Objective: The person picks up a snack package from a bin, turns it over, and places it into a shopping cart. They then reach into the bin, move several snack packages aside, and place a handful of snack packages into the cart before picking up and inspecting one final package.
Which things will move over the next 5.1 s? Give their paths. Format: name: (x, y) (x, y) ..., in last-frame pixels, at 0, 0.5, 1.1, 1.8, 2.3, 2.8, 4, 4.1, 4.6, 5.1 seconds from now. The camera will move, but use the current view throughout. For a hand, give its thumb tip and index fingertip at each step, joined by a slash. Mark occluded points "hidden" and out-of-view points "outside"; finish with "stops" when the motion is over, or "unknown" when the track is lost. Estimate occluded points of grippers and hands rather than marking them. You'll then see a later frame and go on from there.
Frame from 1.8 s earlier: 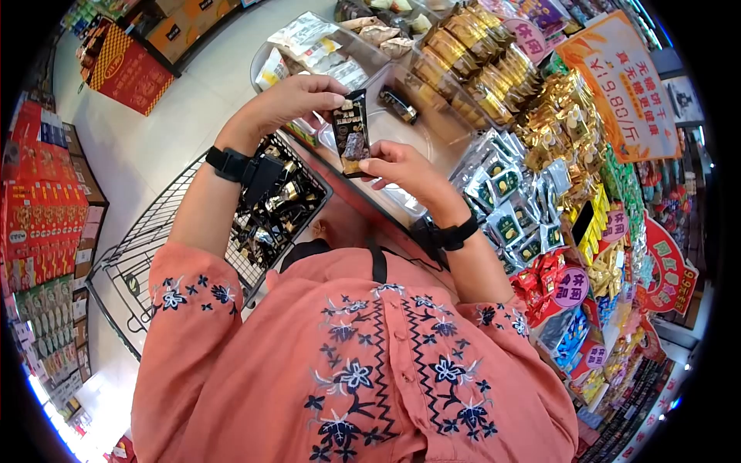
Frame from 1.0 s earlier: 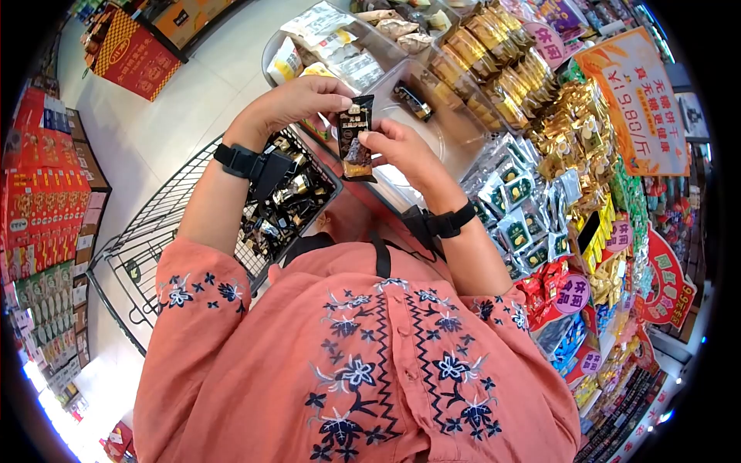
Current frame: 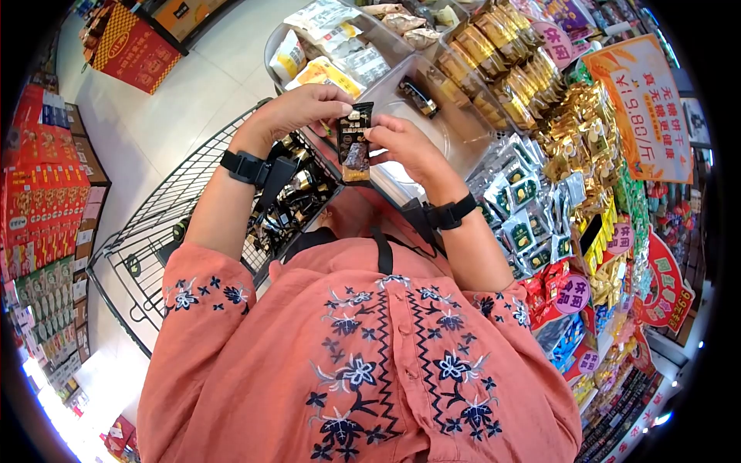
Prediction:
black and gold snack packet: (354, 142) (353, 145) (354, 141) (377, 108) (406, 101) (415, 101) (412, 100) (413, 100) (416, 100) (411, 105)
left hand: (349, 108)/(353, 108) (346, 108)/(352, 111) (346, 105)/(350, 109) (342, 87)/(345, 88) (361, 90)/(366, 94) (413, 107)/(413, 114) (420, 100)/(420, 104) (420, 99)/(419, 103) (423, 95)/(422, 101) (313, 64)/(315, 68)
right hand: (368, 131)/(356, 131) (368, 130)/(358, 133) (370, 131)/(360, 130) (391, 116)/(386, 117) (416, 109)/(413, 103) (420, 115)/(421, 112) (422, 118)/(435, 119) (422, 120)/(435, 122) (424, 121)/(426, 125) (445, 88)/(437, 87)

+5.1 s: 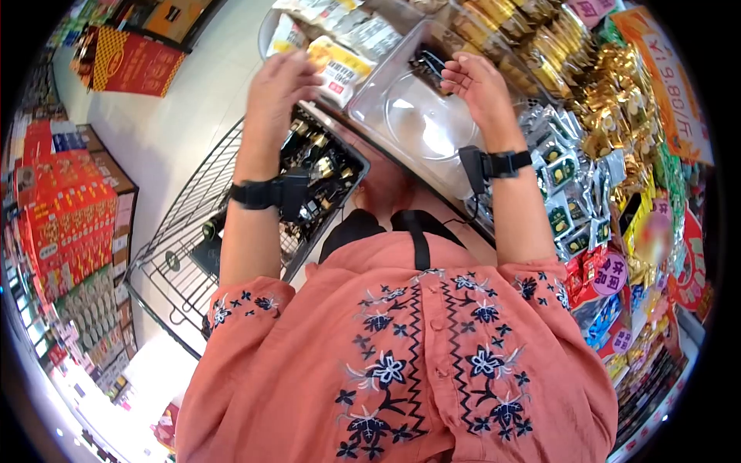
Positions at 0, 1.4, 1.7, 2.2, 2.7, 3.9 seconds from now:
black and gold snack packet: hidden (299, 150) (335, 108) (398, 128) (382, 116) (416, 89)
left hand: (301, 54)/(308, 57) (281, 174)/(291, 165) (338, 147)/(328, 128) (358, 86)/(370, 89) (349, 86)/(359, 89) (399, 112)/(399, 112)
right hand: (465, 58)/(455, 56) (339, 141)/(333, 138) (350, 113)/(348, 99) (410, 111)/(379, 130) (425, 108)/(396, 114) (427, 100)/(418, 94)

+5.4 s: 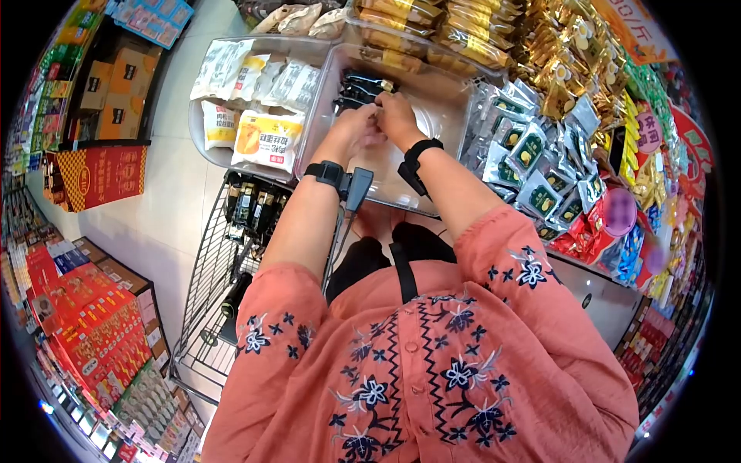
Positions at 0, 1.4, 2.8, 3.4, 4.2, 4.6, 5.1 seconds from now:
black and gold snack packet: (354, 105) (364, 108) (370, 115) (368, 109) (369, 104) stops
left hand: (374, 105)/(380, 112) (378, 105)/(379, 113) (361, 105)/(361, 111) (357, 103)/(361, 109) (372, 100)/(372, 106) (377, 102)/(368, 101) (379, 106)/(363, 99)
right hand: (380, 113)/(379, 100) (393, 108)/(394, 109) (389, 105)/(388, 111) (398, 100)/(393, 108) (389, 98)/(387, 109) stops

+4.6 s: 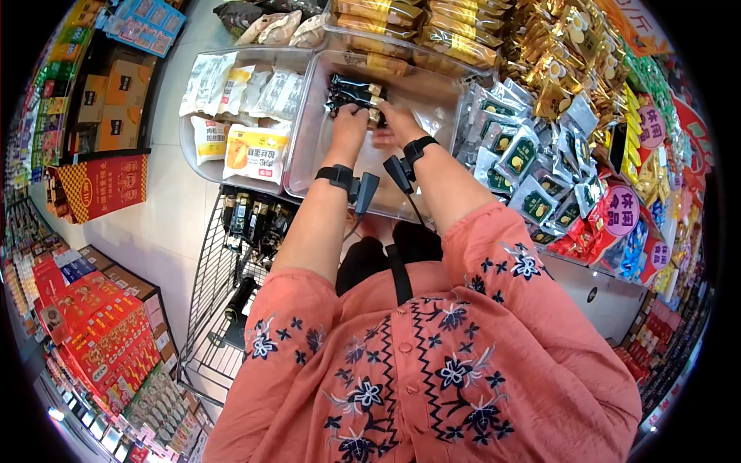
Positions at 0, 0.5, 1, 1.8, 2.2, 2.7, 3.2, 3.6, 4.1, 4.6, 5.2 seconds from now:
black and gold snack packet: hidden hidden hidden hidden hidden (230, 221) (226, 245) (205, 249) (283, 205) (277, 196) (279, 187)
left hand: (364, 109)/(355, 106) (366, 112)/(351, 105) (359, 117)/(344, 110) (228, 247)/(228, 245) (237, 231)/(227, 234) (238, 225)/(234, 229) (218, 260)/(221, 256) (217, 278)/(202, 273) (226, 223)/(223, 205) (237, 191)/(249, 181) (237, 203)/(246, 192)
right hand: (377, 102)/(376, 113) (375, 106)/(373, 115) (371, 108)/(371, 116) (331, 114)/(325, 122) (292, 191)/(294, 199) (302, 197)/(304, 204) (290, 210)/(292, 214) (223, 250)/(225, 230) (281, 187)/(271, 202) (304, 176)/(296, 183) (318, 161)/(313, 161)

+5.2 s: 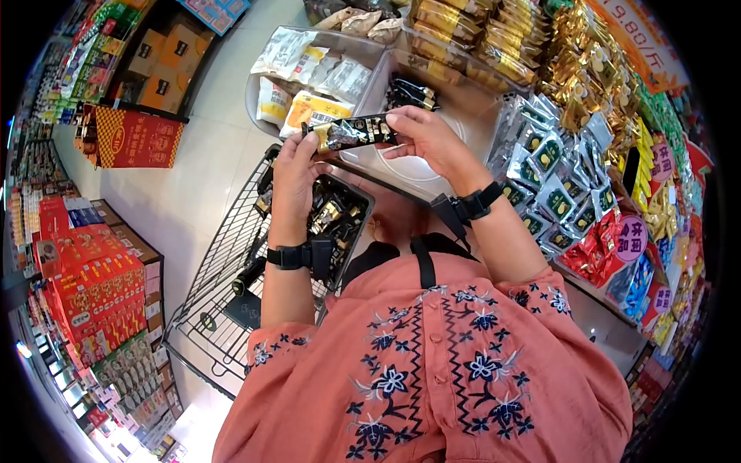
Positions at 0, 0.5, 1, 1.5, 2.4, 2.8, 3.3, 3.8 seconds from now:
black and gold snack packet: (352, 132) (359, 145) (366, 151) (371, 153) (353, 156) stops
left hand: (311, 134)/(318, 132) (318, 143)/(327, 140) (331, 143)/(340, 143) (344, 142)/(349, 142) (325, 153)/(330, 152) (327, 148)/(333, 149) (323, 151)/(328, 152) (325, 156)/(329, 156)
right hand: (393, 116)/(384, 119) (393, 134)/(392, 137) (402, 139)/(401, 144) (405, 142)/(401, 146) (408, 118)/(412, 112) (409, 121)/(415, 111) (414, 120)/(414, 111) (417, 116)/(420, 107)

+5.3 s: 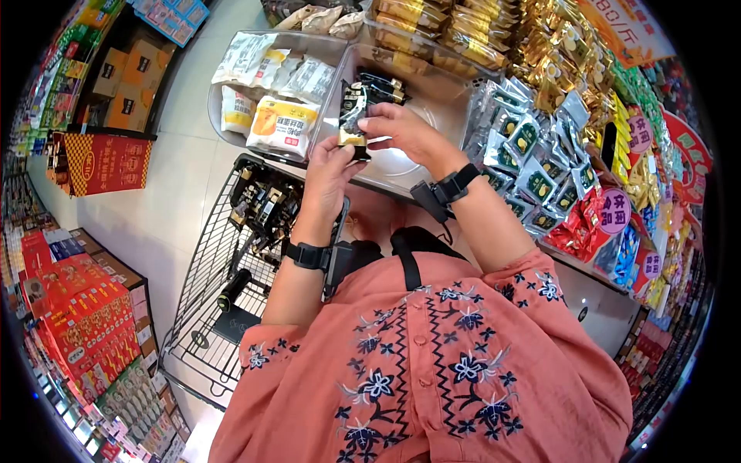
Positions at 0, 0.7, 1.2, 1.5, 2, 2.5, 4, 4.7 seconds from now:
black and gold snack packet: (353, 119) (362, 112) (365, 107) (374, 115) stops
left hand: (349, 147)/(348, 136) (376, 115)/(379, 124) (378, 102)/(385, 109) (375, 102)/(383, 110) (383, 107)/(386, 114) stops
right hand: (362, 122)/(360, 117) (385, 117)/(383, 110) (389, 116)/(391, 105) (397, 111)/(406, 110) (396, 111)/(398, 114) (396, 119)/(399, 117) (398, 97)/(402, 102) (399, 104)/(402, 104)

